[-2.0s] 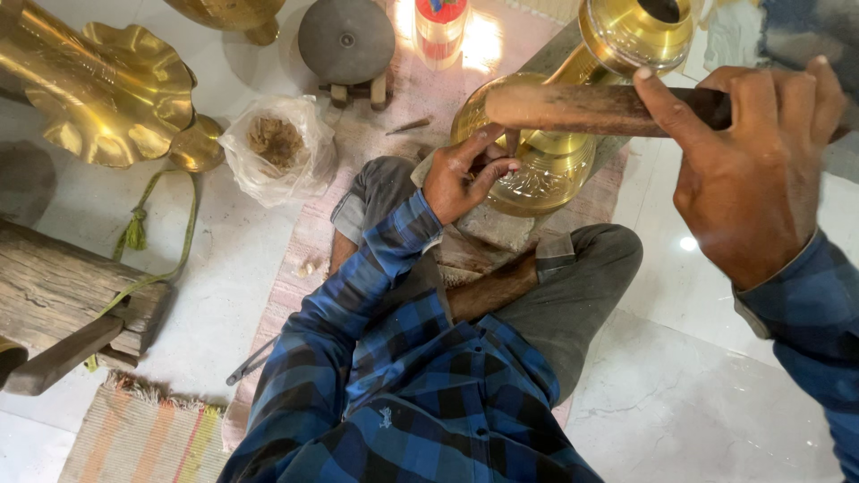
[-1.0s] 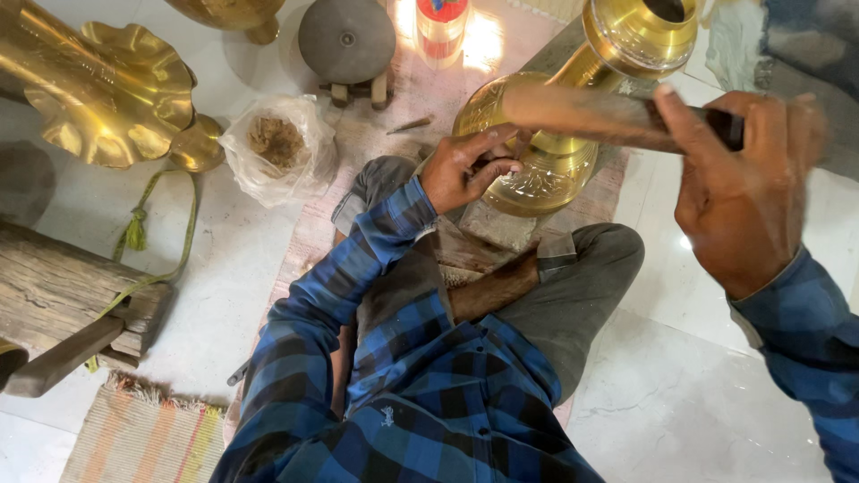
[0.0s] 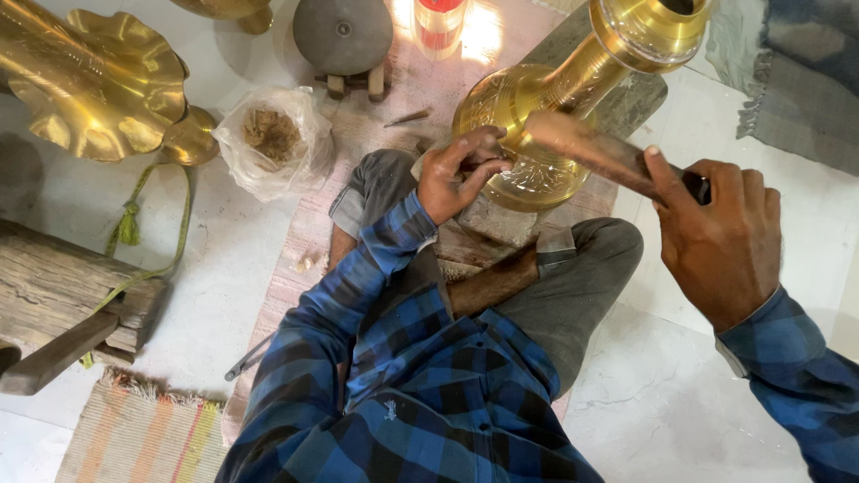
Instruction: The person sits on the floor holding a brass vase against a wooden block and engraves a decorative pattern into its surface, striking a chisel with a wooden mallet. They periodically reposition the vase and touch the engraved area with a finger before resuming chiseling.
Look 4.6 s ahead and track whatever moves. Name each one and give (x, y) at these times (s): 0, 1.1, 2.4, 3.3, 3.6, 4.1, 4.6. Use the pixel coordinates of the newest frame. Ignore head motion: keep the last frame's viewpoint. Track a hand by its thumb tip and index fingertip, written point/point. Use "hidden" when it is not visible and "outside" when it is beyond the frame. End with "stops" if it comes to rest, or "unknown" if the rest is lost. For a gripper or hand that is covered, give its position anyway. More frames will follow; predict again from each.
flat wooden mallet: (620, 161) (577, 117) (629, 92) (651, 132) (625, 157) (629, 171) (673, 193)
metal engraving chisel: (499, 150) (482, 154) (509, 146) (521, 153) (512, 156) (517, 160) (532, 164)
left hand: (499, 164)/(496, 129) (501, 162)/(496, 136) (497, 167)/(507, 126) (506, 173)/(523, 140) (512, 173)/(528, 152) (508, 175)/(532, 147) (506, 181)/(537, 154)
right hand: (670, 194)/(649, 155) (624, 136)/(582, 85) (653, 160)/(651, 97) (667, 182)/(669, 126) (690, 190)/(663, 143) (683, 192)/(673, 150) (690, 212)/(704, 166)

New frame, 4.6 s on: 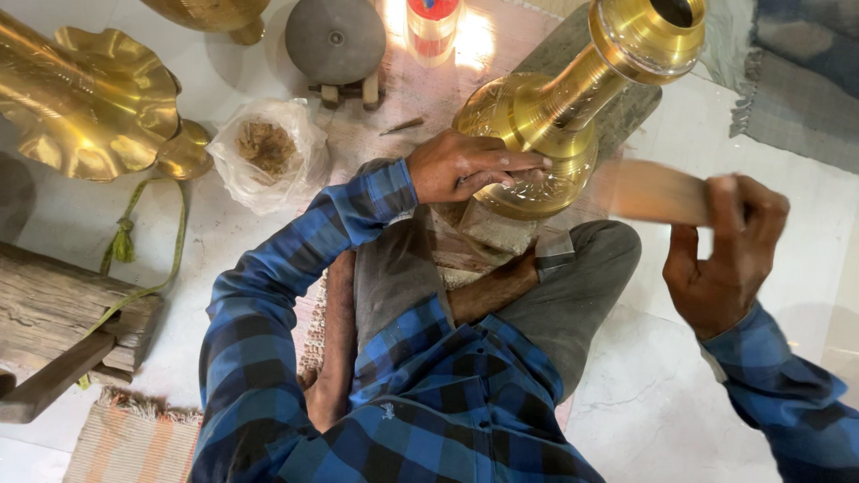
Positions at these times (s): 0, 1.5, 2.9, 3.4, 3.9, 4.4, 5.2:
long-necked engraved brass vase: (564, 105) (564, 105) (564, 105) (564, 105) (564, 105) (564, 105) (538, 108)
flat wooden mallet: (671, 196) (689, 189) (638, 203) (611, 218) (580, 228) (638, 244) (586, 180)
metal engraving chisel: (529, 169) (547, 167) (549, 170) (523, 124) (515, 136) (422, 63) (415, 71)
left hand: (504, 186)/(534, 159) (526, 180)/(554, 153) (533, 185)/(568, 157) (514, 148)/(532, 99) (512, 161)/(521, 109) (445, 83)/(420, 45) (431, 62)/(411, 51)
right hand: (688, 213)/(702, 169) (672, 231)/(715, 183) (658, 245)/(689, 213) (616, 268)/(644, 228) (587, 272)/(612, 237) (606, 262)/(614, 251) (559, 181)/(560, 175)

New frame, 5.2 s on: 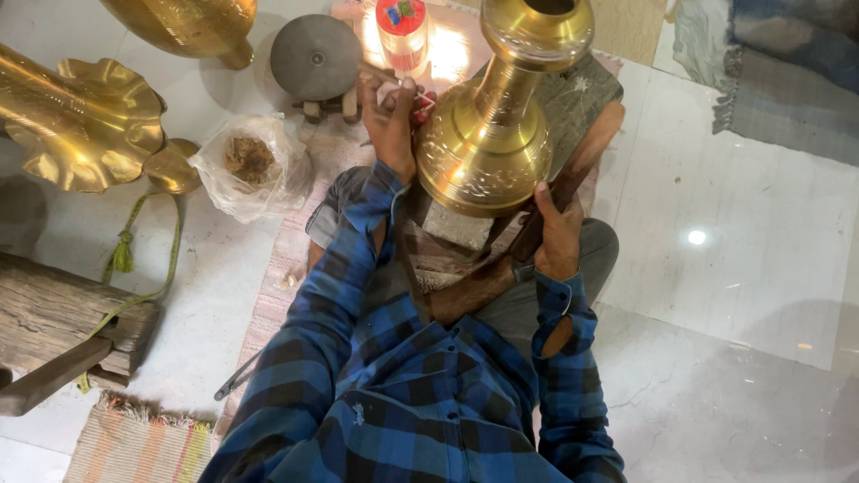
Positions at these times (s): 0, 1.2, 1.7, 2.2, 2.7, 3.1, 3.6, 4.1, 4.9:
long-necked engraved brass vase: (502, 110) (515, 115) stops
flat wooden mallet: (569, 181) (573, 201) (561, 200) (564, 198) (605, 199) (577, 217) (630, 214) (604, 201) (686, 221)
metal engraving chisel: (395, 83) (421, 70) (416, 51) (418, 47) (510, 150) (523, 191) (527, 191) (532, 188) (542, 188)
left hand: (408, 74)/(391, 65) (441, 71)/(418, 51) (441, 56)/(419, 38) (447, 55)/(426, 33) (500, 181)/(513, 162) (500, 195)/(528, 185) (508, 194)/(537, 178) (512, 198)/(545, 176) (521, 201)/(553, 177)
right hand: (542, 184)/(544, 178) (539, 205)/(545, 204) (526, 204)/(532, 202) (527, 203)/(534, 202) (572, 250)/(607, 215) (589, 264)/(608, 226) (619, 257)/(659, 215) (613, 247)/(640, 211) (627, 245)/(674, 215)

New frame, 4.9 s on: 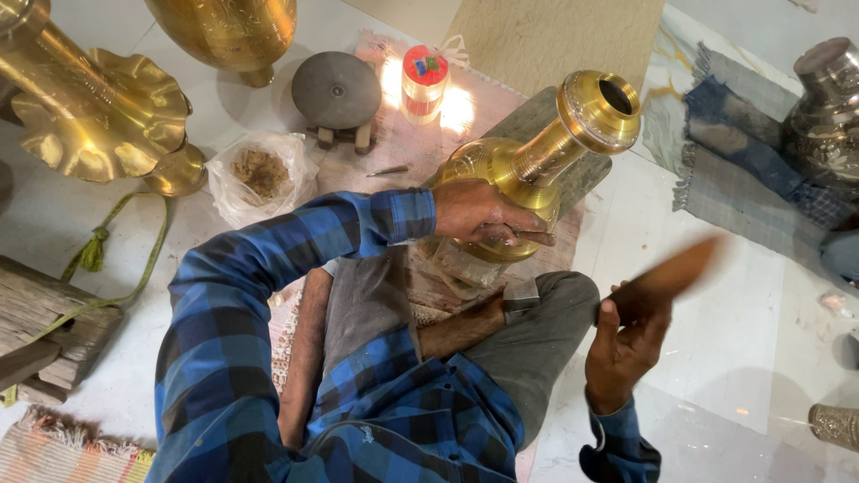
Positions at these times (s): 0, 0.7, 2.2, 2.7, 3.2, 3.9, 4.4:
flat wooden mallet: (660, 282) (581, 265) (657, 272) (600, 265) (674, 246) (646, 252) (681, 274)
left hand: (512, 247)/(543, 229) (506, 247)/(542, 227) (515, 245)/(552, 224) (514, 243)/(554, 222) (510, 235)/(550, 211) (510, 241)/(550, 215) (518, 243)/(562, 221)
right hand: (607, 298)/(651, 275) (585, 309)/(609, 276) (610, 300)/(659, 272) (593, 311)/(621, 275) (631, 297)/(671, 261) (619, 291)/(661, 258) (628, 304)/(673, 275)

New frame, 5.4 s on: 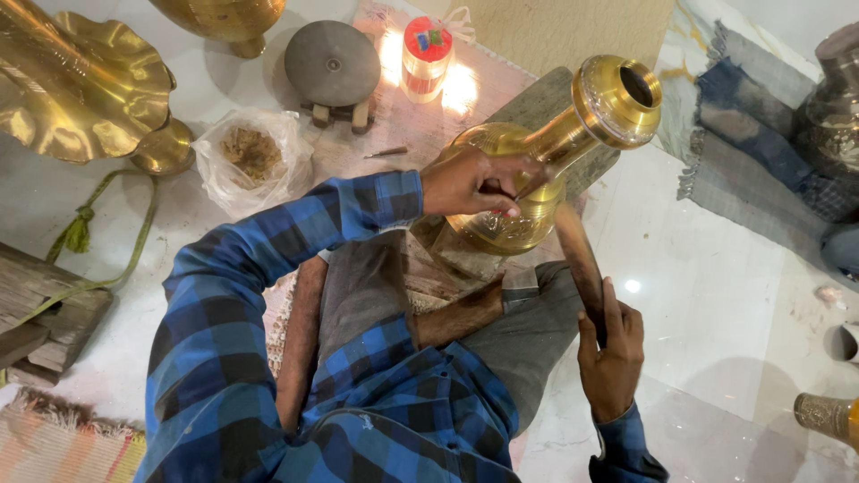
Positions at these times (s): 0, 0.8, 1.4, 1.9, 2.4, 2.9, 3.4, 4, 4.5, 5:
flat wooden mallet: (582, 268) (609, 204) (708, 191) (705, 199) (652, 239) (618, 231) (584, 259) (657, 179) (694, 149) (638, 177)
metal engraving chisel: (529, 186) (534, 194) (540, 198) (546, 200) (548, 204) (548, 207) (533, 195) (529, 178) stops
left hand: (509, 214)/(539, 171) (512, 215)/(544, 180) (519, 216)/(555, 181) (521, 221)/(562, 191) (525, 220)/(568, 192) (526, 223)/(574, 195) (515, 216)/(549, 185) (518, 207)/(542, 165) stops
right hand: (584, 313)/(605, 276) (644, 263)/(658, 223) (639, 247)/(668, 209) (627, 255)/(674, 210) (631, 268)/(681, 228) (635, 285)/(659, 253) (597, 307)/(613, 266) (639, 250)/(663, 186) (637, 226)/(672, 171) (645, 230)/(673, 179)

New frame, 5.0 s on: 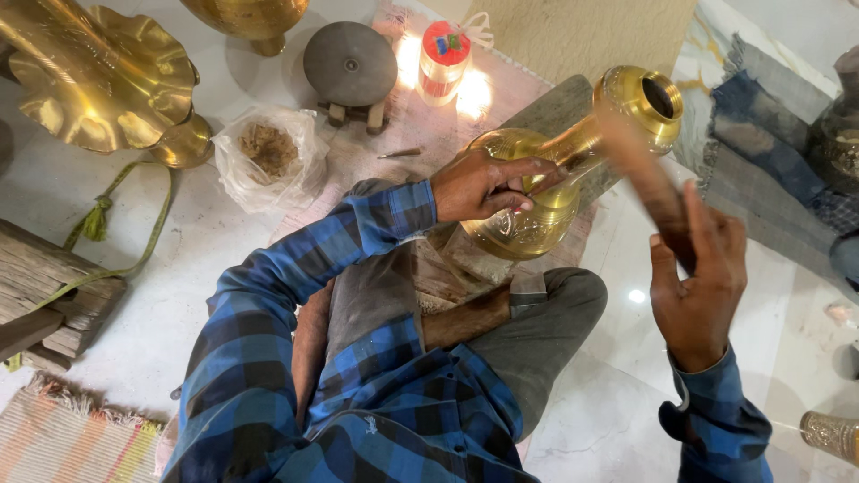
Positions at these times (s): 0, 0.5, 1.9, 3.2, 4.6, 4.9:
flat wooden mallet: (651, 188) (630, 193) (627, 216) (669, 177) (670, 209) (657, 218)
metal engraving chisel: (545, 184) (550, 184) (556, 197) (538, 173) (553, 182) (541, 180)
left hand: (528, 211)/(557, 167) (529, 211)/(562, 170) (536, 218)/(583, 178) (523, 203)/(551, 153) (529, 205)/(567, 161) (522, 204)/(554, 157)
right hand: (656, 240)/(686, 191) (657, 248)/(673, 198) (659, 271)/(691, 230) (654, 230)/(683, 165) (664, 259)/(697, 212) (649, 272)/(680, 224)

